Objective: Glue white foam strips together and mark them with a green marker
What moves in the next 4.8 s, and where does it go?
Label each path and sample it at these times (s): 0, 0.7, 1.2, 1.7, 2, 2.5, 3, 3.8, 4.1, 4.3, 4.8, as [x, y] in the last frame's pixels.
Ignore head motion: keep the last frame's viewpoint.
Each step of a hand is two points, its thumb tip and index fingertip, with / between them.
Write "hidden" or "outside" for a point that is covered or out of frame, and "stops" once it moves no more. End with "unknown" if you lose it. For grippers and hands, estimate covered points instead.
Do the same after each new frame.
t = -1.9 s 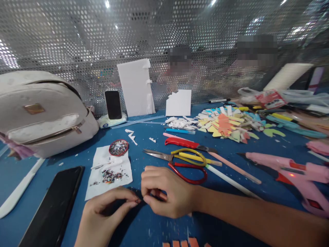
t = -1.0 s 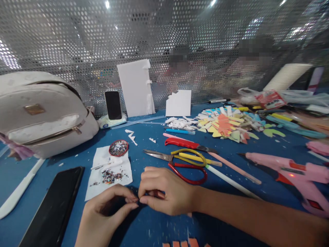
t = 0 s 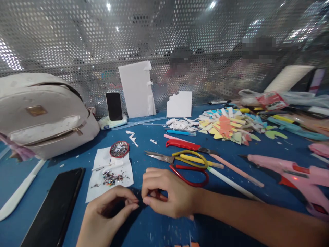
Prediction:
thin metal needle: [141, 201] hidden hidden hidden hidden hidden hidden [139, 206] [141, 208] stops
left hand: [137, 201]/[135, 203] [134, 205]/[143, 207] [134, 211]/[146, 202] [135, 226]/[148, 231] [132, 210]/[141, 216] [134, 200]/[136, 199] [145, 206]/[144, 210] [131, 202]/[131, 198] [132, 207]/[130, 198] [131, 207]/[128, 197] [128, 207]/[125, 195]
right hand: [145, 202]/[152, 206] [138, 210]/[144, 204] [139, 213]/[144, 207] [152, 166]/[153, 169] [159, 157]/[157, 156] [139, 196]/[141, 196] [145, 176]/[146, 179] [142, 206]/[146, 206] [145, 207]/[149, 209] stops

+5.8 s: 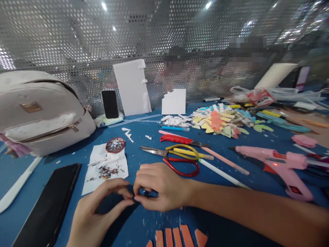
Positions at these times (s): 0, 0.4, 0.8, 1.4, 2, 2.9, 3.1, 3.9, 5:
thin metal needle: [133, 198] hidden hidden hidden hidden [139, 159] [140, 165] [136, 190] [136, 192]
left hand: [129, 198]/[126, 186] [128, 198]/[127, 191] [130, 198]/[129, 195] [129, 194]/[128, 192] [131, 170]/[135, 169] [136, 162]/[138, 161] [137, 164]/[139, 164] [130, 186]/[125, 170] [131, 194]/[127, 178]
right hand: [136, 197]/[139, 197] [135, 197]/[137, 197] [134, 196]/[136, 198] [148, 153]/[144, 158] [152, 152]/[147, 156] [144, 165]/[142, 157] [142, 166]/[143, 165] [141, 188]/[143, 189] [140, 191]/[142, 191]

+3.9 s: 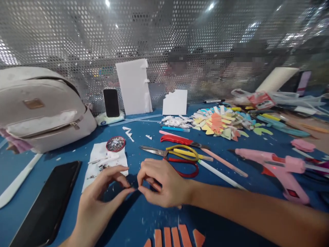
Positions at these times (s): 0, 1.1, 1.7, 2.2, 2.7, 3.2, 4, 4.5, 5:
left hand: [130, 185]/[125, 169] [131, 193]/[128, 177] [136, 197]/[133, 185] [137, 198]/[137, 188] [134, 216]/[149, 210] [129, 194]/[136, 194] [127, 184]/[130, 179] [116, 141]/[116, 137] unknown
right hand: [141, 187]/[144, 189] [140, 190]/[142, 190] [137, 194]/[140, 195] [137, 197]/[139, 197] [145, 159]/[146, 160] [136, 186]/[136, 183] [134, 187]/[135, 186] [137, 173]/[137, 177] [138, 175]/[136, 179]

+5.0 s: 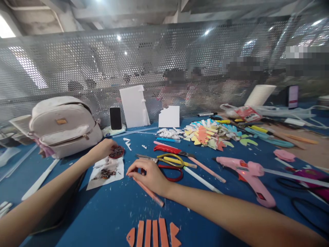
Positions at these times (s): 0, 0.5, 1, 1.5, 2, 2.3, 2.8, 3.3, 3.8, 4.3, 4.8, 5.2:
right hand: [129, 174]/[127, 177] [128, 174]/[127, 176] [129, 173]/[127, 177] [129, 173]/[128, 176] [129, 172]/[127, 175] [128, 172]/[127, 175] [129, 172]/[128, 176] [129, 170]/[129, 174] [132, 166]/[132, 170] [130, 184]/[134, 186] [132, 186]/[135, 188] [131, 187]/[135, 188]

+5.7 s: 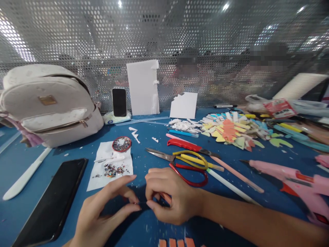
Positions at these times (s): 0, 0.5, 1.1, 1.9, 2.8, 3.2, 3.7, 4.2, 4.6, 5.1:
thin metal needle: [143, 202] [144, 206] [145, 210] [144, 208] [143, 209] [143, 209] [142, 210] [141, 212] [141, 209] [141, 208]
tiny bead: [138, 204] [138, 206] [139, 209] [138, 209] [139, 210] [138, 211] stops
left hand: [134, 202]/[133, 177] [136, 204]/[133, 177] [135, 209]/[133, 180] [134, 212]/[133, 182] [135, 214]/[133, 184] [135, 215]/[133, 184] [136, 217]/[136, 188] [136, 217]/[134, 184] stops
right hand: [152, 203]/[157, 206] [149, 207]/[155, 210] [151, 211]/[156, 214] [149, 209]/[155, 210] [149, 209]/[155, 211] [149, 211]/[155, 213] [148, 212]/[153, 213] [146, 215]/[150, 214] [147, 209]/[152, 211] [147, 208]/[154, 210]

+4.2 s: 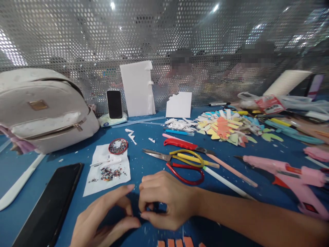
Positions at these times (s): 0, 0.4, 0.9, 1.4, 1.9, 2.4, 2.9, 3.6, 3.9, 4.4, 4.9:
left hand: [132, 219]/[130, 186] [133, 218]/[130, 186] [133, 218]/[129, 187] [133, 217]/[129, 187] [133, 218]/[130, 188] [134, 217]/[131, 187] [134, 218]/[130, 188] [134, 219]/[131, 188] [135, 217]/[132, 187] [145, 207]/[142, 182] [150, 153]/[160, 130]
right hand: [143, 216]/[148, 215] [144, 211]/[149, 212] [144, 210]/[150, 211] [144, 210]/[149, 211] [144, 210]/[149, 213] [144, 211]/[149, 213] [145, 212]/[149, 213] [143, 212]/[148, 213] [142, 214]/[146, 215] [141, 204]/[141, 204] [151, 177]/[142, 174]

